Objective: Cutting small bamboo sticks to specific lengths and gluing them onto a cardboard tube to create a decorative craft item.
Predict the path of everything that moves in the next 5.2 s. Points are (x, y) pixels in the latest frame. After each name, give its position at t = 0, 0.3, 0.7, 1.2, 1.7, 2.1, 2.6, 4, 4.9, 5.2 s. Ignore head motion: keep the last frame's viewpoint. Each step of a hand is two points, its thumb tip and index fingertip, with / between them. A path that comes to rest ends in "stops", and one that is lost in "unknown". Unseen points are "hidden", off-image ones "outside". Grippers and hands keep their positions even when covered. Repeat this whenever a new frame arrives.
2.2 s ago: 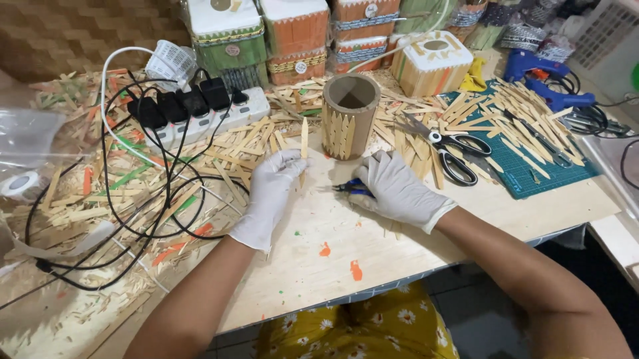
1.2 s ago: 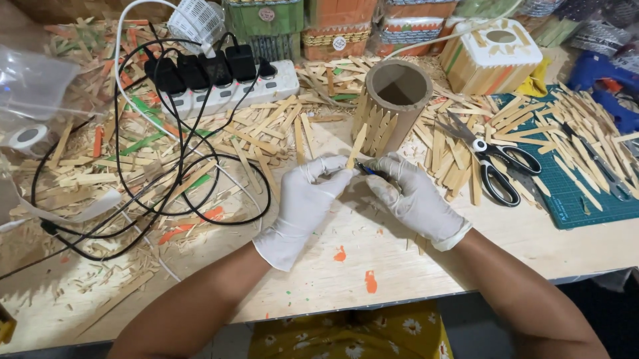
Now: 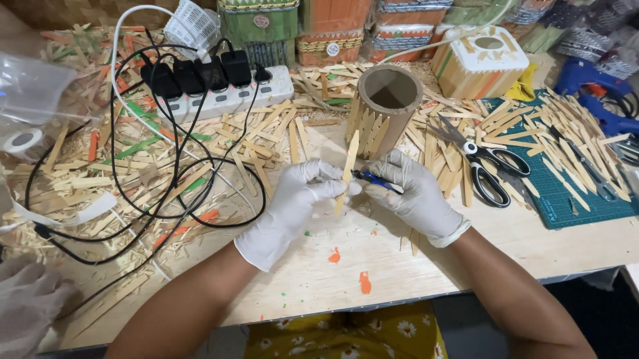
pointed flat bamboo stick: (347, 173) (342, 170) (360, 174) (370, 187) (363, 146) (352, 137) (352, 138) (361, 148) (351, 142) (378, 160)
blue-handled cutting pliers: (375, 179) (380, 174) (388, 169) (398, 171) (383, 176) (370, 184) (369, 185) (377, 182) (382, 179) (410, 160)
left hand: (349, 182)/(344, 177) (342, 182)/(341, 175) (355, 191)/(352, 174) (366, 202)/(359, 186) (356, 182)/(348, 170) (346, 177)/(338, 164) (345, 176)/(338, 164) (350, 180)/(341, 169) (347, 180)/(341, 182) (364, 193)/(358, 187)
right hand: (362, 187)/(362, 167) (372, 184)/(374, 162) (373, 179)/(377, 167) (367, 171)/(377, 181) (362, 185)/(367, 171) (355, 191)/(352, 169) (350, 201)/(352, 182) (353, 192)/(361, 184) (354, 191)/(365, 171) (379, 168)/(383, 174)

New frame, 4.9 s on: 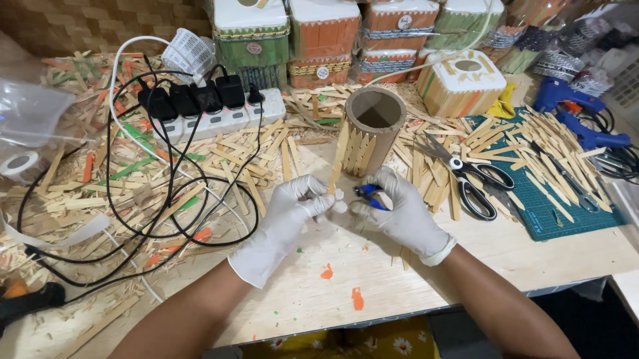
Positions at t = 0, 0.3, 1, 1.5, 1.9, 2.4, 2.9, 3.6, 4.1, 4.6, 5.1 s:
pointed flat bamboo stick: (338, 160) (365, 176) (326, 176) (330, 175) (330, 178) (334, 177) (345, 163) (349, 172) (333, 167) (353, 183) (346, 192)
blue-handled cutting pliers: (369, 194) (395, 175) (383, 184) (371, 191) (370, 192) (375, 192) (371, 190) stops
left hand: (336, 195)/(330, 198) (353, 208)/(347, 202) (313, 176)/(309, 178) (319, 174)/(315, 169) (320, 176)/(319, 170) (304, 172)/(301, 159) (343, 193)/(340, 184) (344, 203)/(345, 199) (338, 200)/(338, 199) (348, 206)/(344, 197) (343, 201)/(342, 197)
right hand: (343, 206)/(353, 187) (366, 184)/(370, 189) (359, 191)/(364, 186) (346, 196)/(349, 195) (340, 201)/(344, 202) (354, 196)/(355, 198) (340, 195)/(345, 197) (346, 204)/(353, 202) (346, 196)/(350, 188) (350, 191)/(355, 191) (347, 197)/(353, 193)

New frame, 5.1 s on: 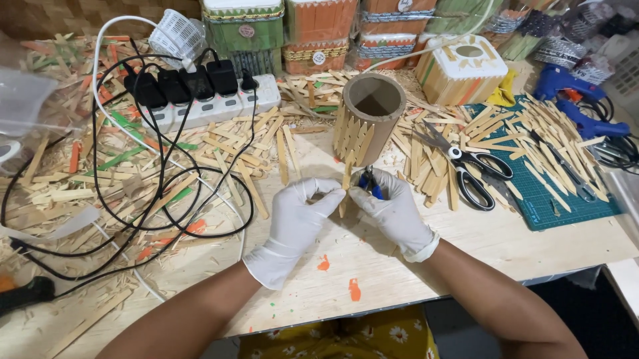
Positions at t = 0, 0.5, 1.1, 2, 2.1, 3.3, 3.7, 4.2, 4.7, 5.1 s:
pointed flat bamboo stick: (345, 183) (322, 170) (334, 176) (334, 176) (334, 177) (337, 189) (318, 168) (328, 165) (342, 182) (345, 185)
blue-handled cutting pliers: (369, 184) (359, 187) (356, 190) (357, 191) (357, 191) (361, 195) (368, 189) (374, 183) (374, 189) (361, 196)
left hand: (343, 193)/(342, 188) (321, 180)/(322, 173) (330, 185)/(329, 178) (331, 183)/(328, 171) (331, 184)/(328, 171) (337, 194)/(337, 192) (315, 175)/(315, 171) (329, 173)/(325, 165) (341, 194)/(339, 185) (344, 199)/(341, 185)
right hand: (346, 188)/(352, 184) (339, 188)/(344, 180) (331, 195)/(336, 190) (337, 197)/(344, 193) (338, 197)/(345, 194) (347, 200)/(363, 185) (354, 192)/(371, 181) (350, 191)/(359, 182) (352, 186)/(354, 180) (351, 193)/(353, 184)

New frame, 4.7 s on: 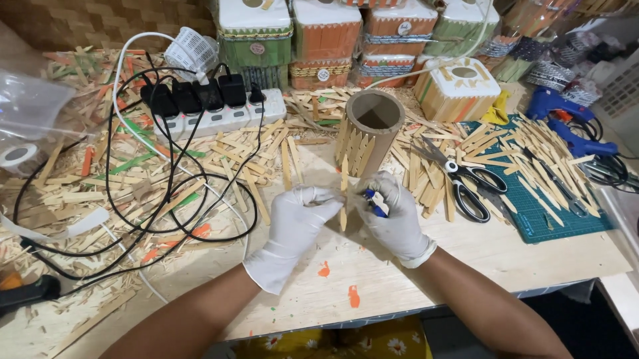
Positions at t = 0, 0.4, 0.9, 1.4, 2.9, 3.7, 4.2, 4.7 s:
pointed flat bamboo stick: (343, 192) (346, 196) (340, 189) (347, 199) (350, 202) (355, 206) (353, 203) (353, 197)
blue-handled cutting pliers: (373, 199) (361, 206) (373, 197) (362, 208) (359, 217) (383, 185) (379, 186) (371, 189)
left hand: (342, 204)/(341, 195) (345, 209)/(342, 196) (338, 196)/(335, 185) (345, 209)/(344, 196) (349, 209)/(347, 201) (352, 215)/(353, 207) (349, 209)/(346, 203) (346, 207)/(342, 212)
right hand: (353, 197)/(354, 191) (352, 203)/(354, 194) (361, 199)/(361, 187) (351, 211)/(353, 197) (352, 201)/(359, 200) (352, 196)/(364, 204) (350, 192)/(357, 200) (340, 198)/(350, 202)

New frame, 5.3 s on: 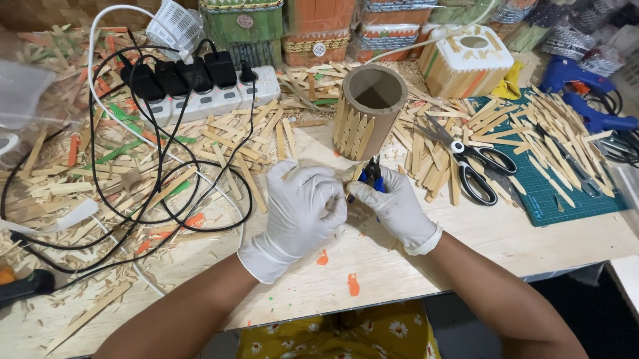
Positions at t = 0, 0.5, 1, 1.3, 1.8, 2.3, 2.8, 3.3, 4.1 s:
pointed flat bamboo stick: (350, 183) (349, 182) (347, 202) (353, 191) (343, 182) (346, 192) (344, 195) (344, 193) (352, 183)
blue-handled cutting pliers: (371, 176) (373, 176) (381, 182) (385, 173) (367, 197) (358, 208) (349, 210) (344, 212) (382, 175)
left hand: (340, 193)/(337, 199) (345, 191)/(338, 194) (340, 184)/(343, 178) (347, 206)/(345, 194) (341, 197)/(335, 180) (347, 198)/(343, 188) (341, 198)/(339, 190) (342, 199)/(340, 197) (348, 193)/(346, 187)
right hand: (339, 185)/(348, 192) (340, 184)/(347, 187) (338, 185)/(351, 189) (349, 176)/(364, 184) (347, 188)/(352, 181) (343, 192)/(351, 189) (346, 198)/(348, 189) (342, 202)/(350, 195) (348, 175)/(359, 178)

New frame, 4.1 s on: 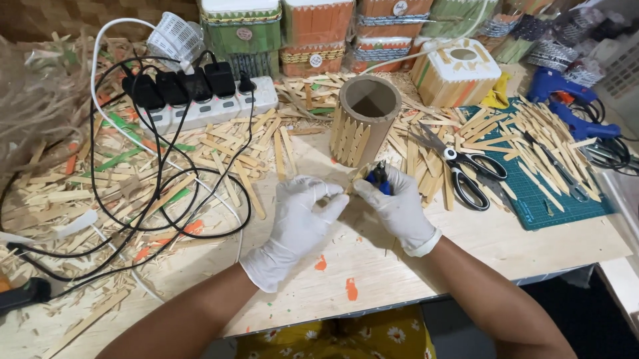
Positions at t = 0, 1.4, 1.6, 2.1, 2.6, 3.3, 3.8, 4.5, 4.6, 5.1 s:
pointed flat bamboo stick: (349, 187) (345, 189) (331, 173) (318, 169) (328, 176) (329, 171) (331, 173) stops
blue-handled cutting pliers: (378, 179) (371, 178) (371, 176) (353, 189) stops
left hand: (346, 197)/(344, 192) (343, 203)/(338, 189) (331, 181)/(327, 173) (317, 175)/(312, 152) (326, 184)/(321, 155) (327, 181)/(317, 153) (329, 183)/(320, 154) stops
right hand: (345, 180)/(356, 183) (342, 185)/(352, 188) (345, 174)/(350, 171) (334, 195)/(348, 183) (332, 194)/(348, 178) (329, 193)/(344, 178) (333, 190)/(348, 176) (337, 190)/(349, 183) (338, 191)/(350, 184) (339, 194)/(359, 183)

